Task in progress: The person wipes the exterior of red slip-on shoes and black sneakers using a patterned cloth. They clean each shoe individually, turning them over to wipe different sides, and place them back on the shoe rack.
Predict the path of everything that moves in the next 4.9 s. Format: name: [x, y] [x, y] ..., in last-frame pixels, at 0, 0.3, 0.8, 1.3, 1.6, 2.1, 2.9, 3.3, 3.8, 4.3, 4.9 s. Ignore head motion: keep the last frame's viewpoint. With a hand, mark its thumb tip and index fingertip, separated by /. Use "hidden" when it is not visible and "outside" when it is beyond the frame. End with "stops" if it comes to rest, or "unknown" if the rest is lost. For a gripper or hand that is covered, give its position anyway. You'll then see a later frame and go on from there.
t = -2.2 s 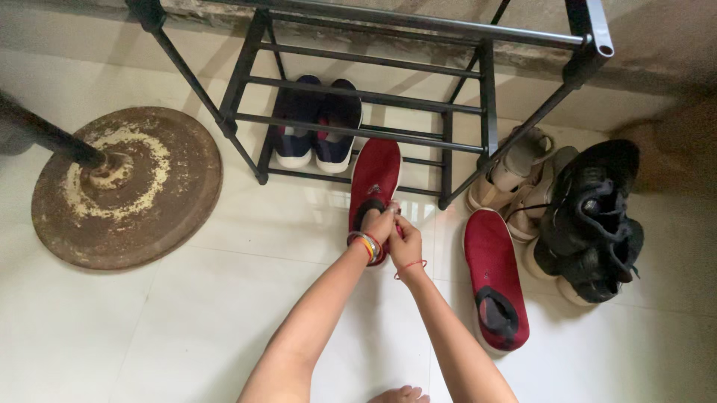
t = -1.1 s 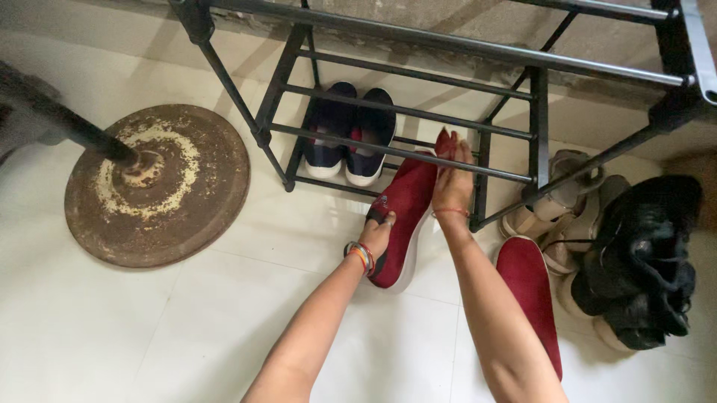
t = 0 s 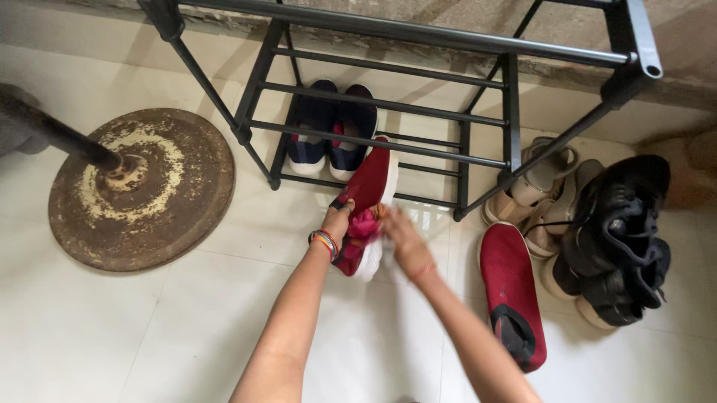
red slip-on shoe: [366, 204] [359, 208] [360, 204] [370, 200] [377, 207] [379, 210] [394, 209] [383, 208] [377, 218] [359, 195] [388, 213]
pink patterned cloth: [365, 224] [365, 144] [374, 190] [366, 246] [360, 264] [395, 121] [400, 239] [391, 220] [402, 163] [372, 232] [433, 190]
left hand: [350, 201]/[351, 198] [351, 199]/[352, 193] [355, 201]/[358, 196] [361, 200]/[362, 196] [371, 202]/[370, 198] [369, 205]/[366, 197] [378, 212]/[380, 210] [376, 210]/[379, 211] [370, 209]/[367, 202] [352, 204]/[352, 200] [404, 226]/[394, 200]
right hand: [400, 235]/[382, 215] [392, 153]/[374, 131] [380, 234]/[366, 204] [362, 292]/[352, 271] [374, 294]/[361, 278] [422, 161]/[409, 132] [387, 286]/[376, 250] [412, 246]/[388, 228] [403, 211]/[393, 178] [363, 288]/[356, 261] [430, 220]/[430, 196]

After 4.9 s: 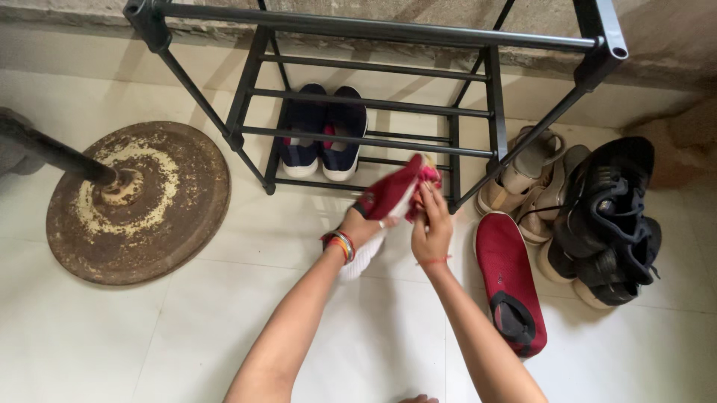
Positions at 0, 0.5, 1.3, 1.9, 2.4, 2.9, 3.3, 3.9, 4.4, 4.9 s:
red slip-on shoe: [383, 208] [387, 211] [383, 209] [377, 215] [381, 193] [369, 183] [374, 185] [396, 213] [378, 204] [379, 221]
pink patterned cloth: [426, 182] [433, 169] [424, 161] [422, 182] [388, 196] [389, 245] [408, 242] [436, 194] [396, 246] [431, 181]
left hand: [399, 219]/[388, 195] [396, 231]/[380, 213] [391, 231]/[373, 222] [388, 217]/[381, 202] [375, 180]/[381, 180] [357, 167]/[354, 167] [351, 164]/[358, 171] [391, 197]/[406, 204] [369, 183]/[384, 187] [376, 204]/[385, 213]
right hand: [424, 212]/[422, 188] [440, 174]/[430, 155] [433, 160]/[427, 153] [413, 203]/[414, 189] [382, 230]/[374, 223] [402, 267]/[396, 270] [418, 247]/[417, 235] [431, 182]/[418, 169] [384, 238]/[369, 230] [430, 168]/[418, 163]

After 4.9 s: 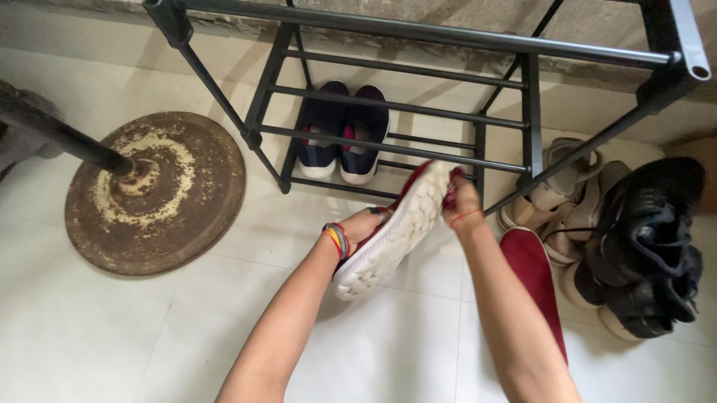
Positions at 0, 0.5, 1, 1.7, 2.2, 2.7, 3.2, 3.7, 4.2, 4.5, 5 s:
red slip-on shoe: [395, 228] [399, 228] [407, 205] [402, 210] [401, 213] [404, 208] [402, 222] [403, 207] [397, 208] [392, 213] [391, 214]
pink patterned cloth: [453, 188] [450, 181] [387, 233] [364, 252] [433, 140] [376, 235] [406, 188] [414, 248] [389, 197] [429, 180] [370, 211]
left hand: [394, 210]/[403, 220] [394, 205]/[400, 209] [390, 193]/[406, 200] [371, 200]/[388, 203] [381, 196]/[400, 199] [375, 203]/[388, 211] [380, 202]/[399, 206] [396, 210]/[394, 226] [404, 232]/[403, 225] [393, 213]/[388, 220] [394, 225]/[390, 221]
right hand: [453, 174]/[440, 168] [458, 174]/[467, 166] [392, 244]/[393, 222] [375, 275]/[364, 252] [436, 166]/[437, 148] [379, 273]/[370, 254] [419, 211]/[409, 187] [419, 258]/[430, 233] [413, 219]/[399, 199] [436, 188]/[441, 178] [399, 215]/[382, 201]

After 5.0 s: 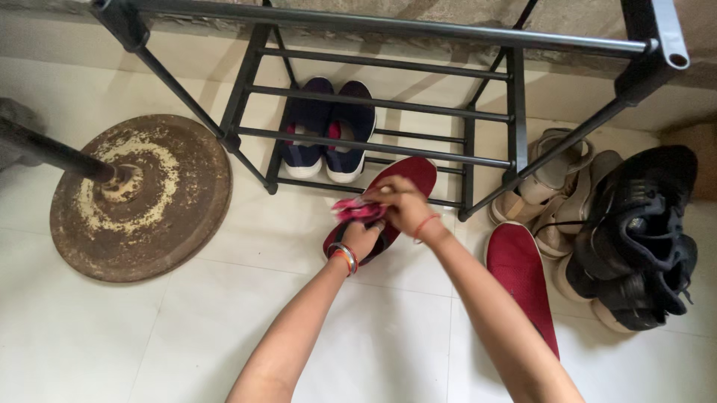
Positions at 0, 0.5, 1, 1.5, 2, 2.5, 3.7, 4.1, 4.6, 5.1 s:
red slip-on shoe: [381, 209] [382, 206] [379, 211] [393, 211] [386, 222] [397, 217] [388, 217] [388, 221] [393, 223] [401, 217]
pink patterned cloth: [358, 208] [352, 199] [374, 186] [312, 246] [415, 175] [322, 242] [424, 207] [425, 258] [449, 273] [449, 273]
left hand: [384, 221]/[381, 216] [395, 239]/[380, 232] [396, 240]/[380, 245] [390, 235]/[374, 238] [401, 251]/[392, 261] [386, 239]/[371, 235] [400, 247]/[385, 256] [388, 266]/[379, 253] [358, 236]/[368, 204] [348, 222]/[358, 200]
right hand: [389, 211]/[371, 197] [367, 208]/[353, 201] [396, 184]/[381, 177] [339, 241]/[318, 239] [424, 191]/[420, 171] [331, 246]/[311, 246] [428, 226]/[426, 211] [436, 279]/[433, 263] [367, 269]/[417, 252] [382, 250]/[422, 236]

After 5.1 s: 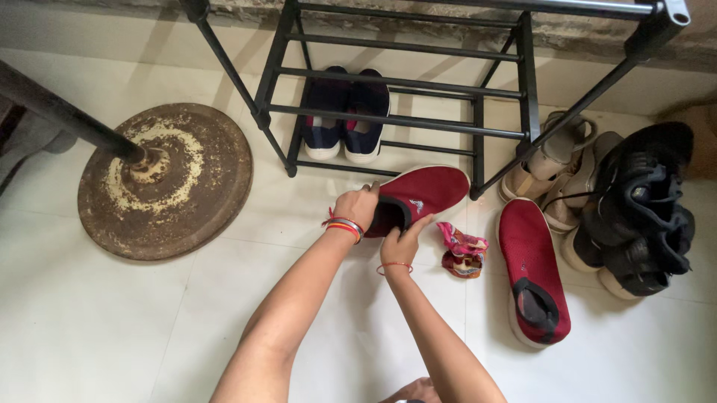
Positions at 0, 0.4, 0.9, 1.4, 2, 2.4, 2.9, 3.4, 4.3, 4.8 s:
red slip-on shoe: [412, 199] [406, 194] [413, 151] [412, 133] [410, 133] [409, 128] [410, 135] stops
red slip-on shoe: [532, 272] [532, 272] [532, 272] [532, 272] [532, 272] [532, 272] [532, 272] [532, 272] [520, 265] [523, 268]
left hand: [365, 202]/[373, 182] [361, 210]/[369, 192] [376, 169]/[379, 165] [387, 149]/[385, 143] [394, 145]/[394, 123] [402, 137]/[402, 114] [424, 168]/[436, 136] [499, 217]/[519, 186] [531, 276]/[533, 246] [538, 284]/[538, 247]
right hand: [397, 227]/[436, 212] [406, 224]/[433, 197] [429, 169]/[442, 135] [434, 130]/[438, 99] [431, 127]/[435, 100] [421, 131]/[432, 98] [433, 168]/[445, 132] [515, 216]/[533, 180] [533, 292]/[545, 245] [542, 279]/[547, 248]

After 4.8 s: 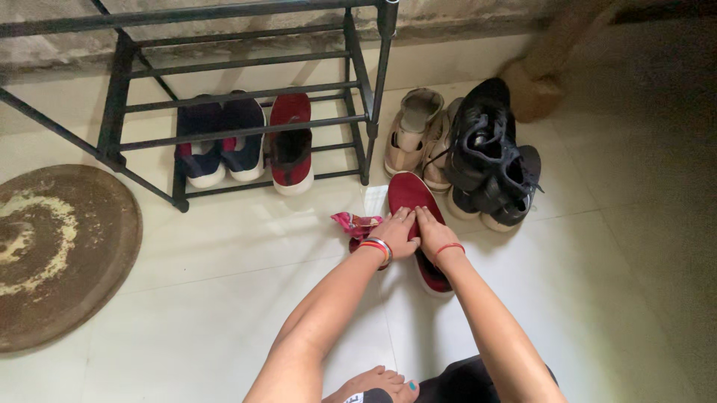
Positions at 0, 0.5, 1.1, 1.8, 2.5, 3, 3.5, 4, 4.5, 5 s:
red slip-on shoe: [419, 233] [418, 230] [364, 211] [314, 214] [315, 218] [322, 219] [326, 225] stops
pink patterned cloth: [357, 229] [357, 229] [357, 229] [357, 229] [357, 229] [353, 231] [292, 209] [315, 177] [318, 195] [288, 246]
left hand: [417, 242]/[412, 210] [413, 246]/[407, 194] [340, 218]/[328, 192] [278, 215]/[269, 203] [331, 246]/[317, 217] [318, 216]/[307, 233] [298, 203]/[313, 208] [289, 203]/[308, 205] [294, 207]/[302, 209] [295, 206]/[301, 219]
right hand: [423, 237]/[421, 208] [421, 217]/[418, 190] [342, 233]/[331, 190] [305, 228]/[292, 193] [311, 222]/[306, 198] [342, 262]/[330, 241] [306, 232]/[287, 214] [325, 197]/[308, 184] [337, 203]/[316, 186] [307, 264]/[290, 250]

